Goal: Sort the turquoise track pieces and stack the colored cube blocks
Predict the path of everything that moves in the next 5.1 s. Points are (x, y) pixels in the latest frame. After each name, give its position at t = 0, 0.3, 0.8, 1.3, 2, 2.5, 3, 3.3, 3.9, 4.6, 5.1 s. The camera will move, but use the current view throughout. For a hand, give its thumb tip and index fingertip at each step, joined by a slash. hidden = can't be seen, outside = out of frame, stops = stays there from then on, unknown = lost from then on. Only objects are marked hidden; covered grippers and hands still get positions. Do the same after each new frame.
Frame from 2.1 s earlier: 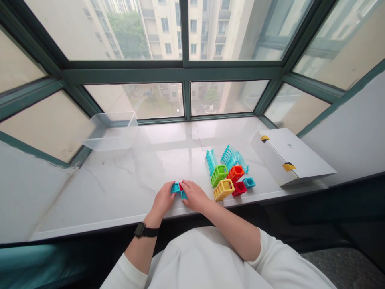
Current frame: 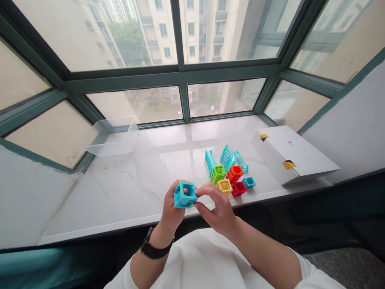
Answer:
turquoise cube block: (185, 195) (189, 195) (194, 195) (215, 192) (264, 175) (255, 177) (252, 178) stops
left hand: (190, 189)/(192, 187) (193, 193)/(191, 192) (197, 195)/(194, 188) (207, 196)/(207, 185) (200, 189)/(199, 178) (196, 192)/(196, 183) (196, 192)/(196, 185) (196, 192)/(197, 185) (194, 192)/(197, 185) (188, 191)/(184, 183) (188, 186)/(186, 180)
right hand: (196, 203)/(195, 195) (203, 201)/(197, 194) (198, 203)/(199, 181) (219, 200)/(216, 181) (267, 181)/(263, 169) (259, 182)/(254, 171) (257, 182)/(251, 171) (257, 183)/(251, 171) (258, 184)/(254, 169) (237, 180)/(232, 171) (195, 200)/(190, 180)

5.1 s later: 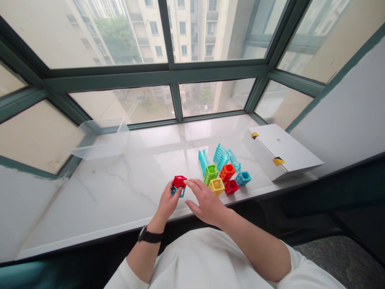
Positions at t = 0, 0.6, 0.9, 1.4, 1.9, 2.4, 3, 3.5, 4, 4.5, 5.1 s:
red cube block: (179, 182) (191, 183) (208, 178) (220, 180) (210, 187) (200, 199) (202, 196) (207, 192) (218, 195) (243, 182) (237, 183)
left hand: (181, 187)/(179, 181) (182, 193)/(178, 177) (182, 193)/(183, 181) (183, 193)/(185, 182) (198, 191)/(200, 176) (200, 196)/(207, 180) (196, 195)/(198, 189) (204, 194)/(203, 183) (207, 195)/(207, 184) (202, 192)/(203, 187) (197, 196)/(199, 192)
right hand: (187, 201)/(182, 181) (191, 190)/(192, 175) (209, 183)/(211, 168) (219, 185)/(223, 168) (212, 189)/(212, 178) (206, 199)/(202, 189) (209, 197)/(205, 185) (213, 195)/(207, 182) (221, 195)/(218, 182) (245, 185)/(245, 172) (239, 187)/(238, 175)

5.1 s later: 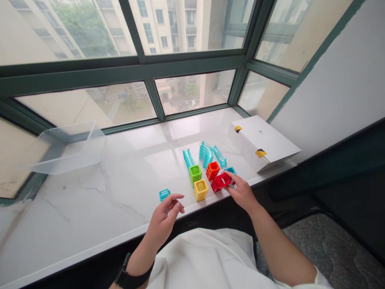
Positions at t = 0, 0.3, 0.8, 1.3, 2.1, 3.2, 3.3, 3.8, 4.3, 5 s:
turquoise cube block: (164, 194) (164, 194) (164, 194) (164, 194) (164, 195) (164, 189) (162, 190) (167, 196) (172, 195) (173, 198)
left hand: (180, 203)/(183, 198) (179, 203)/(182, 199) (179, 204)/(182, 200) (172, 200)/(175, 196) (167, 197)/(166, 188) (165, 195)/(160, 188) (163, 196)/(157, 187) (164, 208)/(159, 189) (172, 200)/(168, 186) (175, 201)/(168, 185)
right hand: (225, 185)/(223, 172) (224, 184)/(222, 172) (223, 185)/(220, 173) (222, 186)/(220, 174) (222, 186)/(220, 174) (216, 183)/(215, 167) (210, 182)/(208, 171) (174, 209)/(166, 184) (179, 197)/(165, 184) (182, 198)/(165, 195)

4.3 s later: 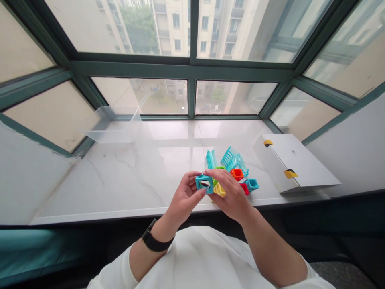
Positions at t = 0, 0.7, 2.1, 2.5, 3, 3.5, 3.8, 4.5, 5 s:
turquoise cube block: (205, 185) (203, 189) (255, 181) (268, 179) (259, 180) stops
left hand: (205, 189)/(201, 176) (205, 191)/(200, 176) (214, 176)/(214, 172) (190, 184)/(188, 179) (190, 186)/(190, 181) stops
right hand: (210, 188)/(205, 172) (212, 191)/(201, 183) (246, 188)/(255, 171) (260, 184)/(268, 173) (253, 184)/(260, 174) (252, 184)/(257, 174) (251, 184)/(256, 175) (266, 183)/(272, 173) (225, 192)/(223, 180)

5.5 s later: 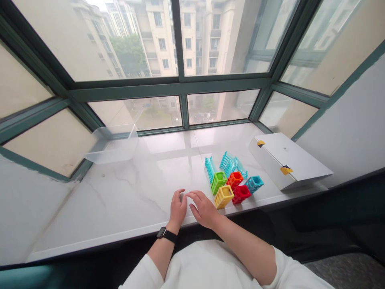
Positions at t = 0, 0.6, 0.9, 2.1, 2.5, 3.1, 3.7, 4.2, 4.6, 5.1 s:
yellow cube block stack: (223, 197) (223, 197) (223, 197) (222, 197) (223, 197) (190, 199) (182, 188) stops
green cube block stack: (218, 182) (218, 182) (218, 182) (218, 182) (218, 182) (218, 182) (216, 184) (203, 195) (187, 201) (181, 201)
left hand: (184, 196)/(184, 191) (189, 195)/(192, 195) (190, 195)/(193, 199) (188, 196)/(190, 194) (188, 197)/(190, 195) (186, 204)/(185, 194) (177, 191)/(177, 180) (178, 188)/(176, 181) (173, 194)/(173, 190) (182, 206)/(179, 200)
right hand: (192, 205)/(185, 195) (195, 201)/(189, 193) (195, 201)/(190, 193) (230, 198)/(222, 188) (233, 198)/(221, 189) (197, 205)/(193, 193) (215, 182)/(212, 170) (213, 194)/(206, 185) (201, 203)/(198, 195) (198, 202)/(196, 193)

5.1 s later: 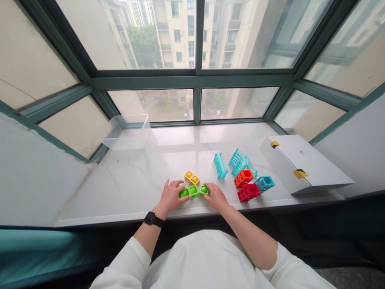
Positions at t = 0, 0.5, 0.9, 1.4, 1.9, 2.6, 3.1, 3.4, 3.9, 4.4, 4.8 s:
red cube block: (254, 190) (254, 190) (254, 190) (254, 190) (254, 190) (230, 178) (201, 179) (200, 181) (201, 183) (199, 183) (191, 182)
yellow cube block stack: (192, 178) (192, 178) (192, 175) (192, 171) (200, 172) stops
green cube block: (205, 190) (202, 179) (183, 179) (185, 180) (192, 174) stops
red cube block stack: (246, 193) (246, 193) (246, 193) (246, 193) (246, 193) (214, 182) (188, 181) (187, 181) (183, 177) stops
left hand: (189, 197)/(187, 191) (190, 196)/(188, 190) (190, 198)/(187, 190) (184, 195)/(183, 190) (184, 192)/(184, 184) (186, 189)/(186, 179) (184, 186)/(181, 175) (184, 185)/(184, 176) (180, 182)/(178, 170) (178, 180)/(174, 173) (171, 196)/(172, 187)
right hand: (204, 195)/(203, 186) (202, 183)/(201, 175) (187, 182)/(184, 174) (190, 182)/(186, 175) (217, 177)/(215, 170) (223, 184)/(222, 176) (195, 184)/(196, 175) (193, 188)/(192, 177) (200, 187)/(194, 176) (200, 189)/(195, 178) (191, 187)/(189, 178)

